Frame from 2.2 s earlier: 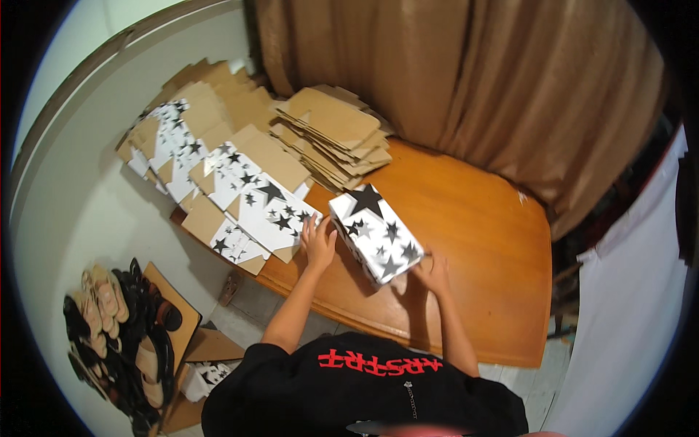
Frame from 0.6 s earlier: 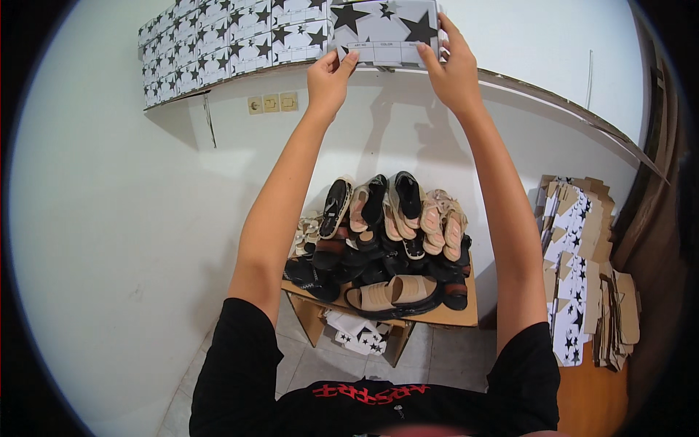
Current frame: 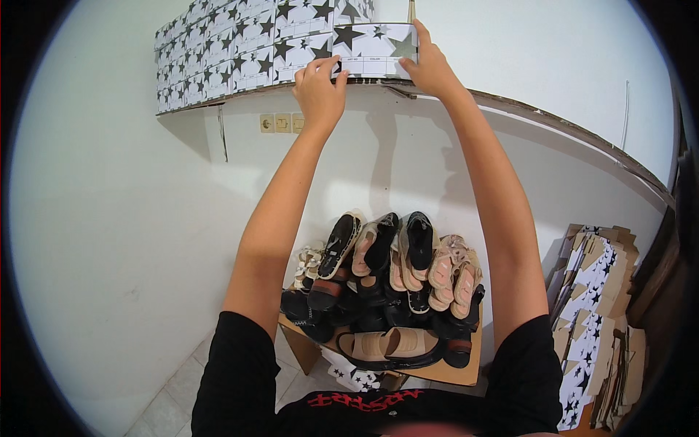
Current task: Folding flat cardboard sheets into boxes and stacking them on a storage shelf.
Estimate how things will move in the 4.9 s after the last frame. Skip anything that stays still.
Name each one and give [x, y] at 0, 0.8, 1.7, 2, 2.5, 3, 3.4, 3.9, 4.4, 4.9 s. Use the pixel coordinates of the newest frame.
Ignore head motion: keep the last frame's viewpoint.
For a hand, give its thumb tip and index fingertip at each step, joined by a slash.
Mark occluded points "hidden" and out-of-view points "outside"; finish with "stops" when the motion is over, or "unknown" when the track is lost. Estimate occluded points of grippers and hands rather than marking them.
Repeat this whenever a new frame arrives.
white star-patterned cardboard shoe box: [375, 50] [401, 58] hidden hidden hidden hidden hidden hidden hidden hidden
white star-patterned cardboard shoe box: [581, 366] [581, 366] [581, 366] [580, 368] [585, 369] [612, 387] hidden hidden hidden hidden
left hand: [351, 75]/[337, 57] [415, 405]/[420, 391] [544, 431]/[539, 426] [546, 414]/[542, 412] [558, 390]/[549, 385] [598, 390]/[598, 388] unknown
right hand: [404, 60]/[420, 23] [437, 372]/[445, 360] outside/[543, 434] [527, 425]/[548, 416] [555, 419]/[557, 419] outside unknown

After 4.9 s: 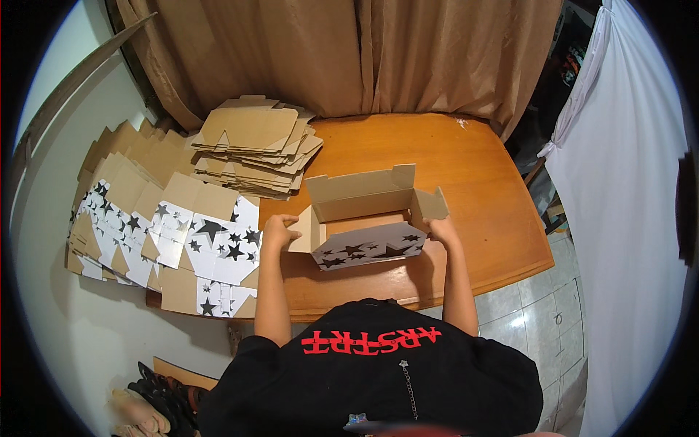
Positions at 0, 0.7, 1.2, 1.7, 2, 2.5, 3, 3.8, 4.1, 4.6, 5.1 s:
left hand: [301, 236]/[298, 221] [343, 252]/[308, 222] [313, 243]/[273, 245] [312, 241]/[318, 240] [309, 236]/[314, 234] [312, 239]/[311, 242] [320, 240]/[315, 218] [349, 257]/[328, 213] [370, 254]/[355, 214] stops
right hand: [425, 217]/[427, 217] [432, 219]/[453, 208] [417, 221]/[423, 225] [415, 219]/[413, 219] [417, 217]/[415, 209] [418, 213]/[415, 213] [418, 209]/[429, 184] [414, 229]/[416, 201] [435, 211]/[445, 208] [408, 210]/[419, 195] [395, 222]/[416, 197]

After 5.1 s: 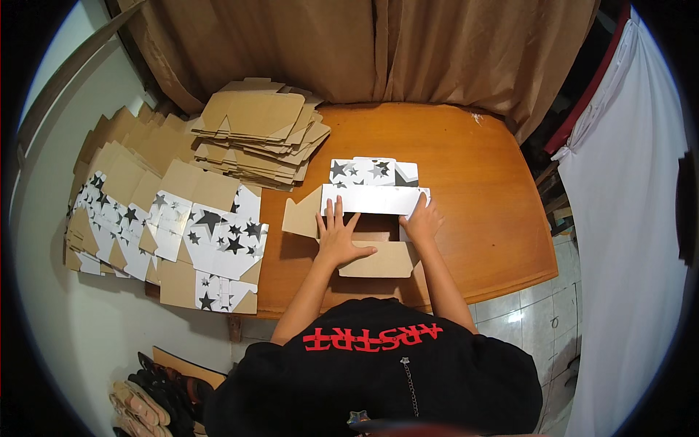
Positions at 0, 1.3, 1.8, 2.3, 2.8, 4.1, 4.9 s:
white star-patterned cardboard shoe box: [375, 217] [375, 216] [374, 213] [375, 213] [376, 213] [370, 172] [378, 200]
left hand: [374, 253]/[358, 213] [354, 277]/[354, 238] [354, 225]/[341, 208] [352, 225]/[332, 204] [354, 226]/[332, 205] [361, 198]/[348, 178] [331, 223]/[323, 207]
right hand: [401, 220]/[425, 195] [394, 215]/[426, 196] [412, 199]/[424, 193] [400, 215]/[425, 196] [400, 216]/[406, 190] [414, 176]/[406, 160] [427, 182]/[439, 179]

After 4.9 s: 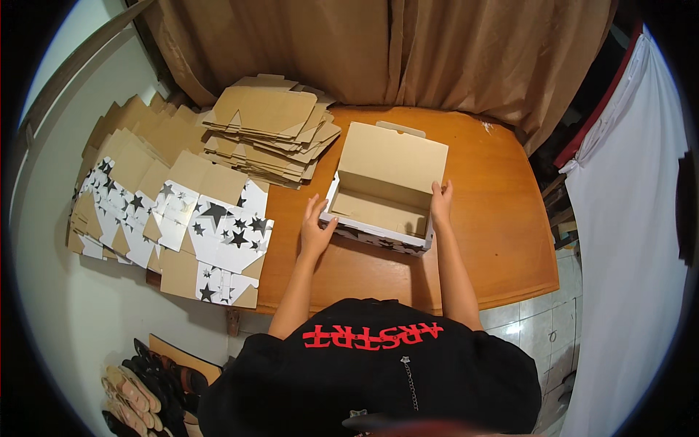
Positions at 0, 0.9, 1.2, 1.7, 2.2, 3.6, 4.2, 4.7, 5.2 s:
left hand: [335, 219]/[329, 203] [361, 238]/[365, 224] [360, 247]/[366, 234] [359, 247]/[370, 232] [349, 218]/[348, 206] [366, 225]/[367, 214] stops
right hand: [433, 183]/[445, 181] [420, 222]/[426, 205] [403, 227]/[414, 209] [396, 224]/[405, 209] [398, 224]/[404, 211] [398, 231]/[399, 218] [376, 222]/[378, 216] stops

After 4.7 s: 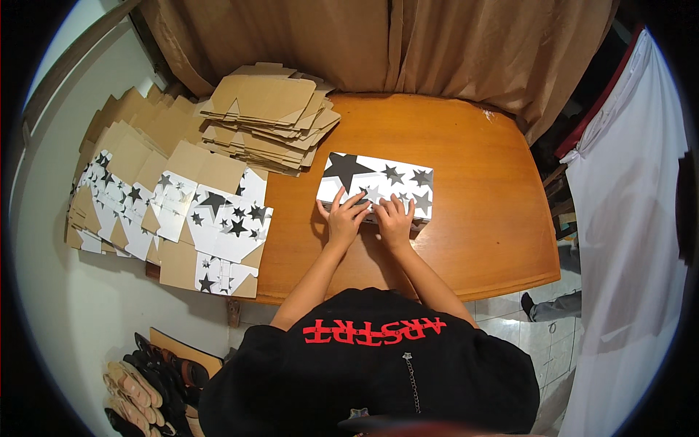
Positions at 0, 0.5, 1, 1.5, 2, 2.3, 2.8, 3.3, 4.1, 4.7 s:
white star-patterned cardboard shoe box: [376, 188] [377, 189] [355, 212] [314, 216] [299, 237] [165, 298] hidden hidden hidden hidden
left hand: [368, 211]/[369, 205] [369, 211]/[367, 208] [321, 202]/[299, 190] [301, 252]/[294, 252] [305, 299]/[281, 274] [232, 404]/[167, 380] unknown
right hand: [377, 212]/[377, 207] [377, 212]/[378, 207] [345, 263]/[346, 241] [365, 245]/[369, 223] [342, 289]/[352, 253] [251, 340]/[242, 330] unknown

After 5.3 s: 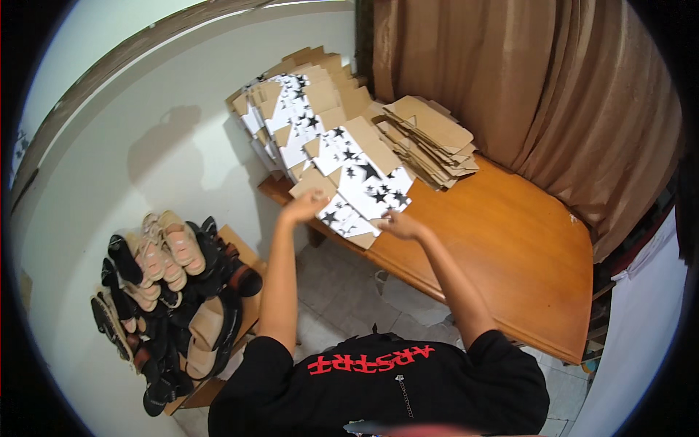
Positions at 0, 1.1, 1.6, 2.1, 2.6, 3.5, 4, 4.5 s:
white star-patterned cardboard shoe box: [360, 173] [361, 175] [401, 148] [481, 210] [492, 230] [495, 235] [489, 234] [477, 240]
left hand: [331, 201]/[324, 198] [361, 202]/[356, 204] [384, 186]/[380, 190] [442, 227]/[442, 224] [451, 204]/[467, 194] [458, 204]/[477, 200] [446, 204]/[462, 200] [436, 208]/[443, 199]
right hand: [374, 228]/[379, 217] [382, 226]/[388, 227] [421, 209]/[433, 210] [504, 219]/[527, 217] [537, 268]/[543, 247] [537, 254]/[548, 257] [535, 261]/[542, 244] [530, 260]/[531, 256]

